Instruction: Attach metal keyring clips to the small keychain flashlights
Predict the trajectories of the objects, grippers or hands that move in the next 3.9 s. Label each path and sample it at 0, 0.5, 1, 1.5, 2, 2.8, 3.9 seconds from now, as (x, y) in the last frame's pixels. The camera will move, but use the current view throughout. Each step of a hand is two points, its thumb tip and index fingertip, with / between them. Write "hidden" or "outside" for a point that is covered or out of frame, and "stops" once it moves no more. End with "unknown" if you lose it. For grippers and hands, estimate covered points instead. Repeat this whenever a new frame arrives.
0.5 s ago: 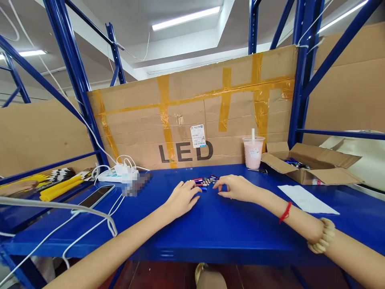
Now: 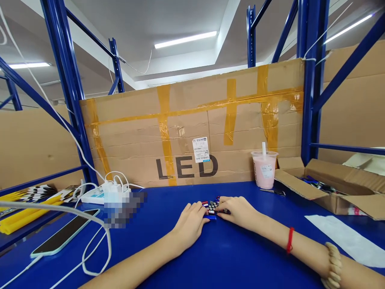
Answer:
left hand: (209, 217)/(207, 217) (207, 217)/(207, 218) (211, 222)/(213, 218) (213, 222)/(214, 216) (211, 220)/(213, 214) (211, 221)/(212, 215) (208, 218)/(207, 209)
right hand: (220, 214)/(216, 214) (224, 214)/(219, 214) (220, 217)/(219, 217) (219, 208)/(214, 205) (217, 219)/(209, 214) (221, 210)/(225, 212) (224, 211)/(226, 205)

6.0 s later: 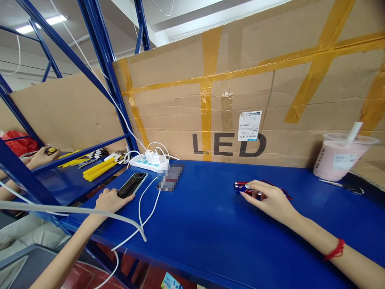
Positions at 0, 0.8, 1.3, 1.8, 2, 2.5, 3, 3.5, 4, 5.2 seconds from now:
blue keychain flashlight: (242, 191) (236, 199) (244, 195) (254, 199) (270, 198) (272, 202) (272, 201) (278, 205) (277, 207) (278, 215)
right hand: (244, 193)/(245, 192) (237, 202)/(238, 201) (247, 201)/(247, 200) (279, 196)/(273, 193) (280, 198)/(273, 190) (280, 195)/(277, 196) (297, 200)/(286, 197) (291, 206)/(286, 205) (295, 204)/(288, 203) (285, 221)/(293, 233)

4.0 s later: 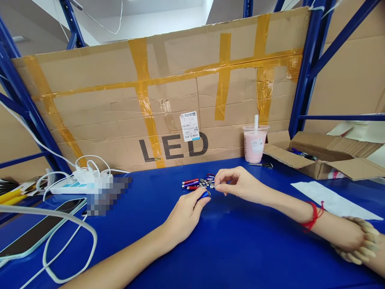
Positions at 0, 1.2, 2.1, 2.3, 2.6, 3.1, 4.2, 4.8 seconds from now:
blue keychain flashlight: (205, 195) (209, 204) (204, 195) (205, 197) (205, 197) (205, 195) (206, 197) (197, 192)
left hand: (209, 194)/(216, 197) (212, 206)/(212, 210) (206, 196)/(213, 192) (207, 197)/(213, 194) (207, 197)/(211, 194) (206, 197)/(211, 195) (207, 199)/(212, 195) (201, 189)/(204, 188)
right hand: (215, 187)/(215, 189) (210, 208)/(222, 218) (212, 195)/(211, 189) (212, 195)/(210, 190) (211, 196)/(210, 192) (212, 199)/(211, 193) (212, 197)/(211, 198) (220, 180)/(217, 176)

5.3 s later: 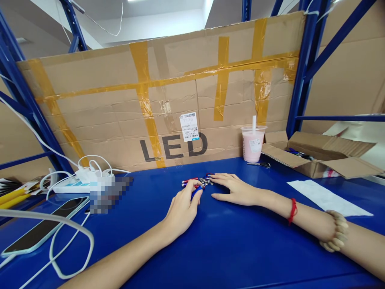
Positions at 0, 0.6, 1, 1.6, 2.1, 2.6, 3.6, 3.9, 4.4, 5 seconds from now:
blue keychain flashlight: (197, 189) (197, 188) (197, 189) (194, 187) (189, 187) (189, 188) (189, 198) (190, 195) (194, 191) (201, 200)
small blue metal clip: hidden hidden hidden hidden (204, 190) (207, 198) stops
left hand: (201, 189)/(203, 187) (199, 188)/(202, 185) (199, 188)/(202, 185) (197, 185)/(200, 187) (199, 183)/(194, 193) (200, 185)/(194, 192) (204, 192)/(189, 203) (203, 192)/(191, 201) (202, 193)/(197, 197) (208, 206)/(207, 203)
right hand: (212, 195)/(208, 178) (214, 192)/(209, 185) (219, 187)/(213, 186) (214, 179)/(210, 177) (208, 188)/(204, 186) (213, 181)/(207, 180) (218, 202)/(220, 194) (220, 204)/(218, 197) (217, 183)/(216, 181) (208, 197)/(204, 198)

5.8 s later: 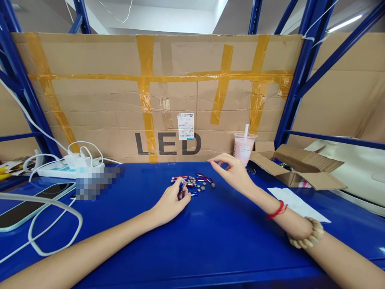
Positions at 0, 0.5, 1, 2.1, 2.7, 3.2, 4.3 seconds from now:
blue keychain flashlight: (182, 189) (182, 192) (186, 196) (184, 191) (185, 200) (189, 209) (190, 209)
left hand: (190, 191)/(185, 193) (190, 195)/(186, 195) (191, 199)/(190, 200) (189, 195)/(188, 196) (191, 198)/(182, 207) (196, 205)/(184, 216) (196, 205)/(185, 216)
right hand: (211, 164)/(208, 164) (206, 185)/(204, 186) (204, 180)/(203, 181) (196, 192)/(186, 186) (201, 192)/(195, 191) (200, 192)/(197, 189) (200, 191)/(201, 191)

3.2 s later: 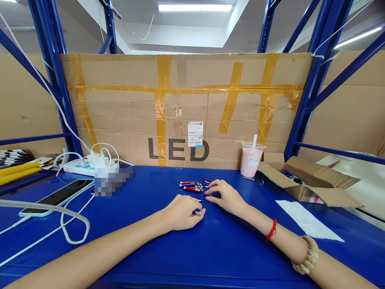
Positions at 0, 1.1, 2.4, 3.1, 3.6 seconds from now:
blue keychain flashlight: (197, 212) (198, 212) (189, 200) (189, 199) (192, 208)
left hand: (204, 209)/(193, 218) (204, 209)/(193, 219) (195, 199)/(191, 208) (199, 193)/(187, 203) (196, 203)/(188, 210)
right hand: (207, 197)/(204, 195) (207, 197)/(208, 197) (200, 203)/(195, 196) (209, 196)/(209, 192) (211, 195)/(207, 192)

